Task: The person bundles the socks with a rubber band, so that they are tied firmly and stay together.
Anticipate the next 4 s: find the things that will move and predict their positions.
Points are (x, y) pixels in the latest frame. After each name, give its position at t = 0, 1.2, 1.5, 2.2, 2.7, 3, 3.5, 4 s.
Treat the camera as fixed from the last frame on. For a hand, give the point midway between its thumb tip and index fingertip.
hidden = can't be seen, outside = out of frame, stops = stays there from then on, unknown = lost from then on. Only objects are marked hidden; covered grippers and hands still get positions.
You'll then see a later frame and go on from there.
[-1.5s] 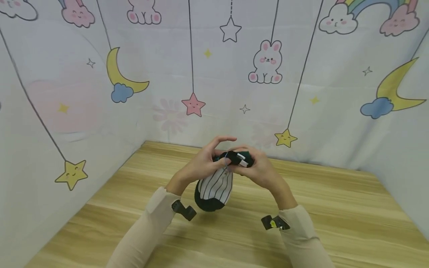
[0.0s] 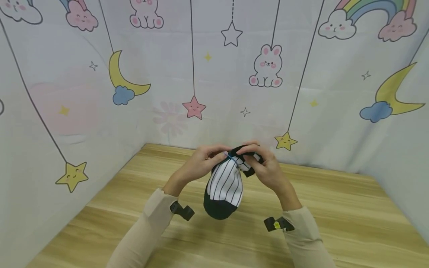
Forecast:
bundle of striped and dark green socks with blue rubber band: (229, 173) (244, 163) (243, 163) (238, 170) (238, 178) (240, 181) (240, 186) (240, 186)
left hand: (226, 153) (232, 160) (228, 155) (224, 161) (223, 169) (227, 176) (225, 187) (223, 188)
right hand: (237, 155) (257, 146) (258, 146) (252, 158) (253, 171) (254, 174) (252, 183) (252, 185)

